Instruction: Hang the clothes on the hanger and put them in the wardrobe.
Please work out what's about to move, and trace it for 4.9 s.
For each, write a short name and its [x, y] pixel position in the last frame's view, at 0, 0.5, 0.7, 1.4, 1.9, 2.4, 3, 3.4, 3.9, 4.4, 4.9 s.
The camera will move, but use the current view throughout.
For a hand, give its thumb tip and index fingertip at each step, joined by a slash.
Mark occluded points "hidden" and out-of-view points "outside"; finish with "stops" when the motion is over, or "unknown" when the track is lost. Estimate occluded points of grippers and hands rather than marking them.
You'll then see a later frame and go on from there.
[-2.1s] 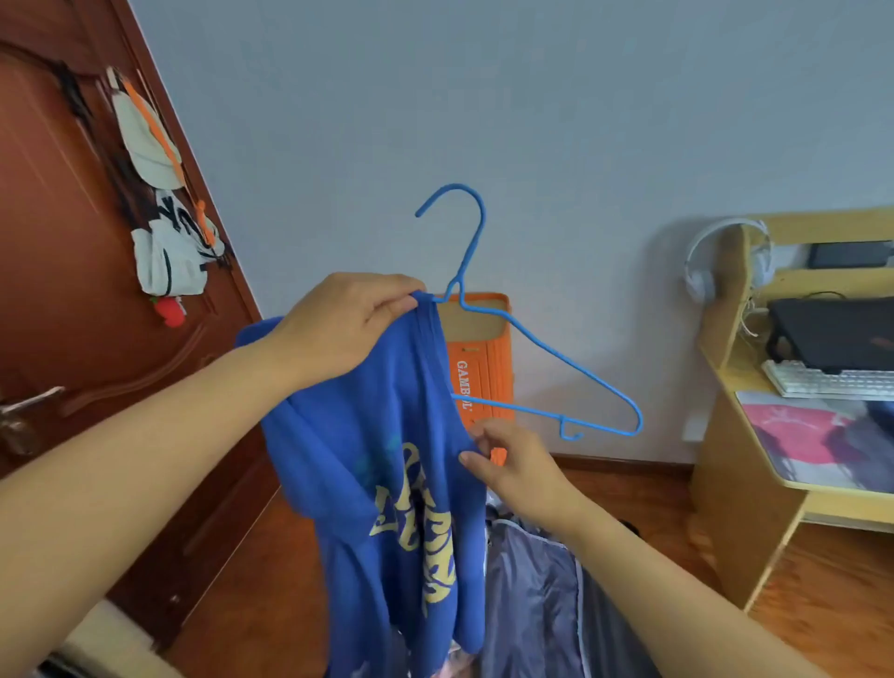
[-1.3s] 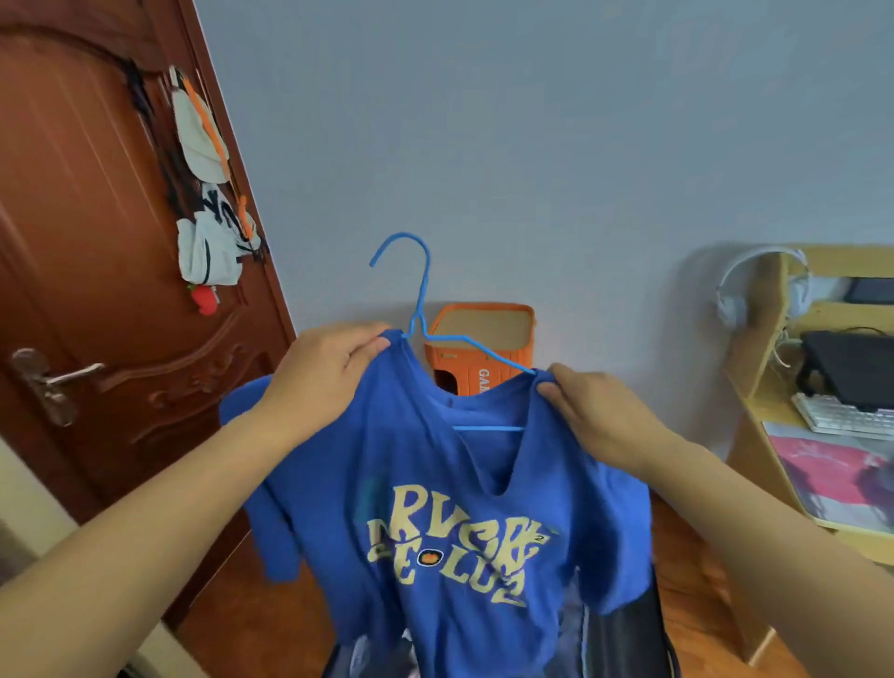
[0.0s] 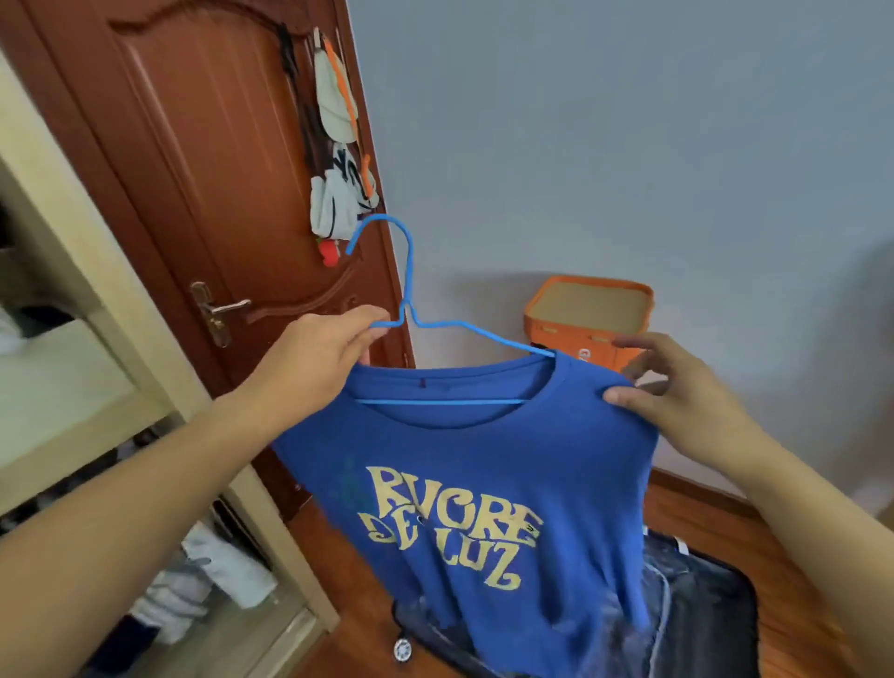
blue printed T-shirt: [475, 510] [234, 536] [92, 514] outside outside outside outside stops
blue hanger: [416, 347] [192, 382] outside outside outside hidden outside stops
left hand: [382, 327]/[390, 327] [111, 347]/[125, 361] outside unknown
right hand: [607, 399]/[600, 367] [298, 439]/[288, 412] outside outside outside unknown

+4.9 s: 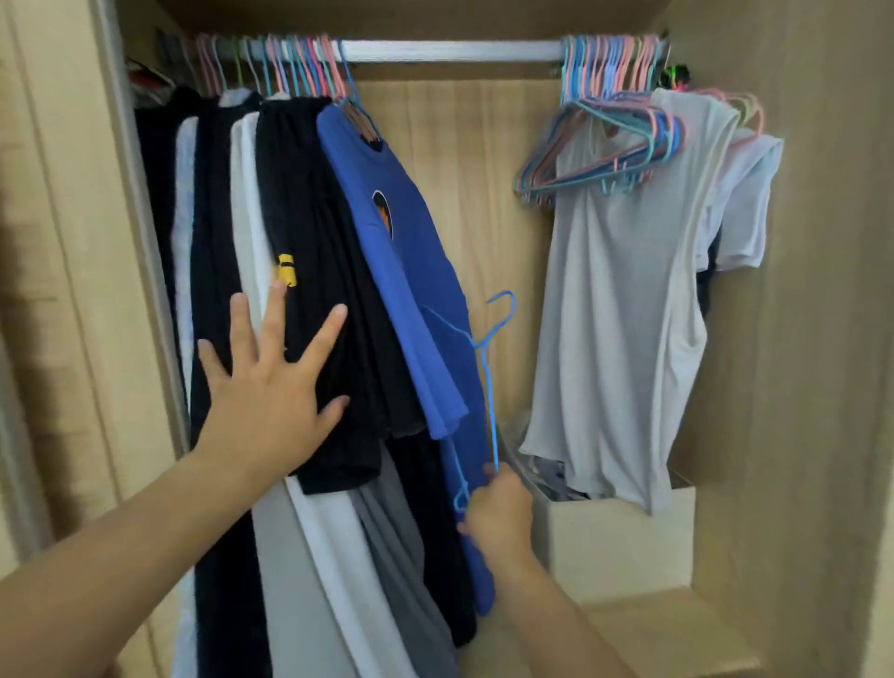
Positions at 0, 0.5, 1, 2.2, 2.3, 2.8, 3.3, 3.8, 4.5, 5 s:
blue hanger: [468, 377] [452, 477] [433, 532] hidden hidden hidden hidden hidden hidden hidden
left hand: [344, 404]/[329, 309] [329, 465]/[331, 384] [299, 587]/[335, 490] unknown
right hand: [481, 493]/[481, 473] [456, 538]/[451, 515] [436, 608]/[434, 577] unknown

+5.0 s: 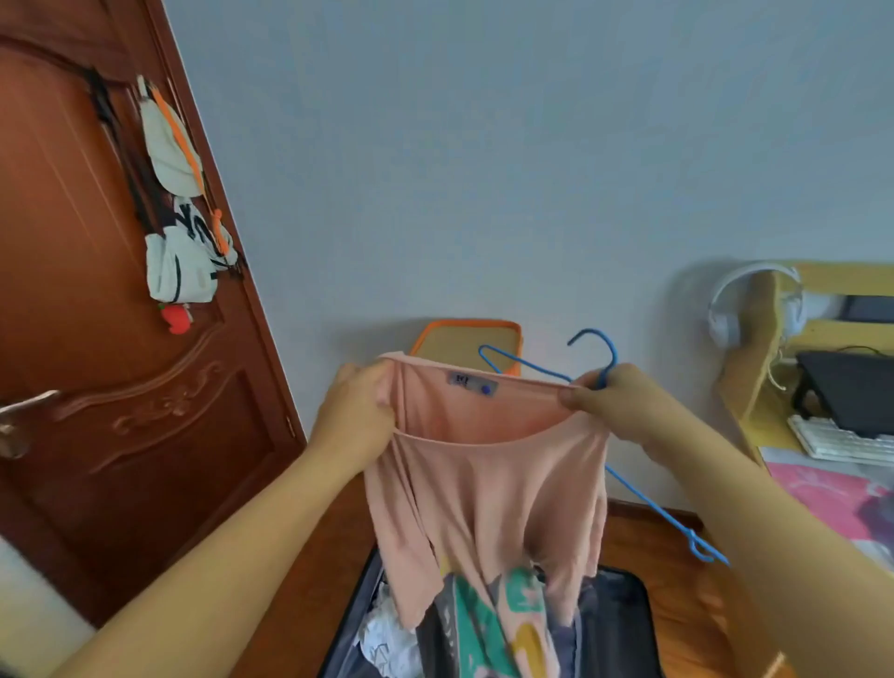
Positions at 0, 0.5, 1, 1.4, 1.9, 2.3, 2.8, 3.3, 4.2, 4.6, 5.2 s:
blue hanger: [594, 412] [643, 504] [525, 470] [564, 447] [567, 442] [538, 423] [495, 384] [372, 410] [503, 331] [431, 369] [76, 372]
pink printed T-shirt: [486, 517] [450, 565] [470, 560] [475, 507] [436, 487] [464, 521] [419, 534] [398, 528] [461, 499] [449, 533] [212, 588]
left hand: [372, 407]/[401, 360] [422, 444]/[450, 409] [461, 447]/[504, 417] [421, 359]/[424, 301] [277, 280]/[276, 297] [506, 387]/[462, 402] [453, 357]/[422, 388] [321, 390]/[315, 391] [279, 377]/[276, 391] [386, 371]/[365, 388] outside
right hand: [562, 397]/[567, 409] [640, 441]/[638, 477] [533, 423]/[535, 454] [603, 388]/[579, 405] [603, 388]/[586, 411] [533, 382]/[549, 406] [552, 443]/[541, 450] [608, 451]/[569, 440] [555, 319]/[574, 344] [520, 338]/[533, 372] [261, 448]/[214, 411]

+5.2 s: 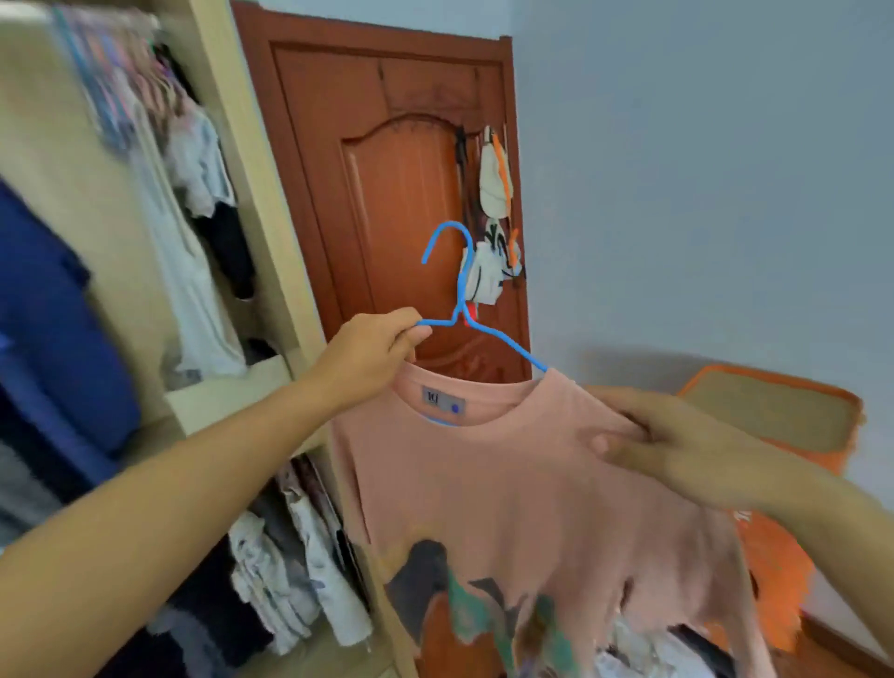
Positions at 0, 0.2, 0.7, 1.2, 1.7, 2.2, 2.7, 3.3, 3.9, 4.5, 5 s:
blue hanger: [461, 347] [323, 250] [33, 146] outside outside outside outside outside outside hidden hidden
pink printed T-shirt: [524, 531] [389, 449] outside outside outside outside outside outside outside hidden hidden
light teal hanger: hidden hidden hidden hidden hidden hidden hidden outside [23, 261] [413, 616] outside
left hand: [422, 327]/[404, 349] [281, 241]/[275, 269] outside outside outside outside outside outside outside [350, 580]/[352, 576] [533, 672]/outside
right hand: [588, 441]/[558, 400] [397, 350]/[359, 305] [36, 243]/[21, 166] outside outside outside [80, 116]/[76, 103] [23, 91]/[26, 78] [100, 279]/[101, 294] outside outside

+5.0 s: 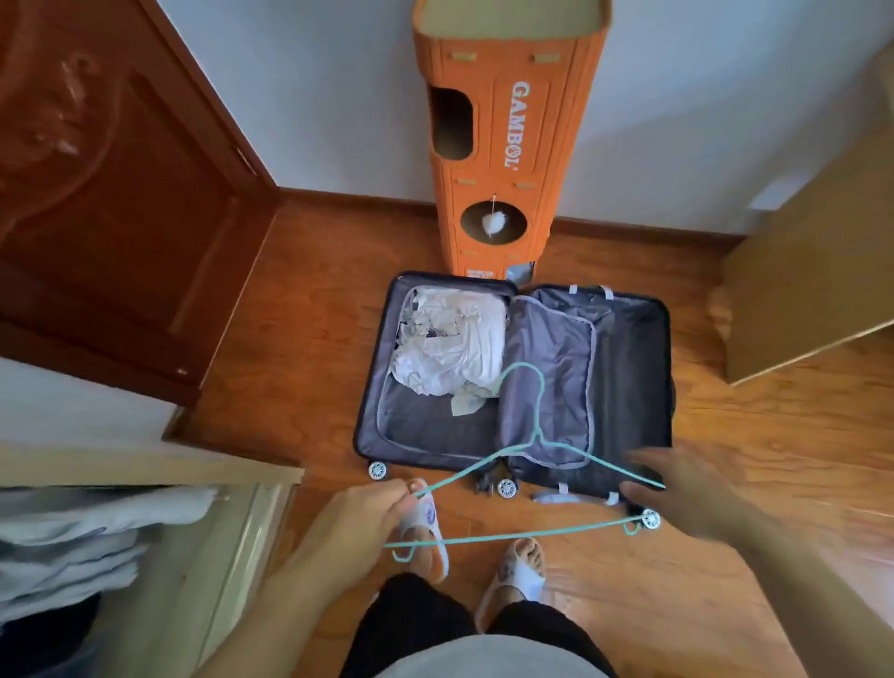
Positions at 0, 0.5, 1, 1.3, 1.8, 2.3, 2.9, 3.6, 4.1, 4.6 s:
light teal hanger: [531, 482] [539, 405] [556, 405] [560, 414] [573, 403] [639, 433] [626, 480] [845, 365] outside hidden
off-white sleeveless top: [472, 335] [472, 335] [479, 333] [478, 334] [396, 329] [357, 336] [315, 322] [635, 447] [669, 426] [408, 659]
left hand: [415, 494]/[412, 518] [446, 411]/[445, 419] [480, 353]/[468, 355] [473, 362]/[464, 367] [378, 313]/[371, 321] [330, 224]/[294, 233] unknown
right hand: [620, 487]/[618, 468] [537, 377]/[541, 393] [558, 388]/[556, 399] [567, 399]/[562, 410] [579, 379]/[571, 392] [592, 405]/[588, 387] [590, 402]/[607, 420] [586, 126]/[613, 197] outside unknown

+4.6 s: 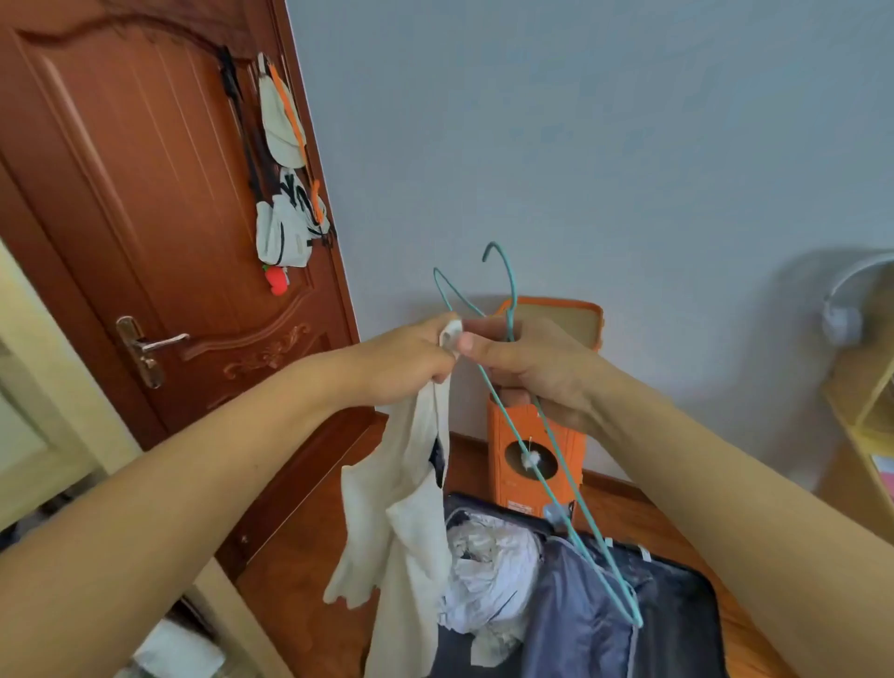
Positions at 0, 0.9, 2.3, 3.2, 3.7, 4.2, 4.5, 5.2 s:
light teal hanger: [524, 412] [553, 336] [652, 542] [581, 459] [599, 445] [595, 346] [532, 331] [497, 385]
off-white sleeveless top: [405, 517] [506, 543] [433, 562] [499, 553] [487, 522] [475, 492] [471, 506] [478, 532]
left hand: [456, 373]/[471, 362] [466, 525]/[465, 540] [426, 461]/[443, 392] [400, 399]/[431, 376] [423, 388]/[450, 365] [488, 316]/[469, 330] [427, 312]/[430, 321] [398, 380]/[408, 363]
right hand: [451, 348]/[449, 337] [512, 253]/[518, 267] [638, 493]/[635, 501] [594, 419]/[588, 432] [618, 410]/[609, 428] [601, 385]/[600, 387] [524, 495]/[516, 483] [602, 404]/[610, 365]

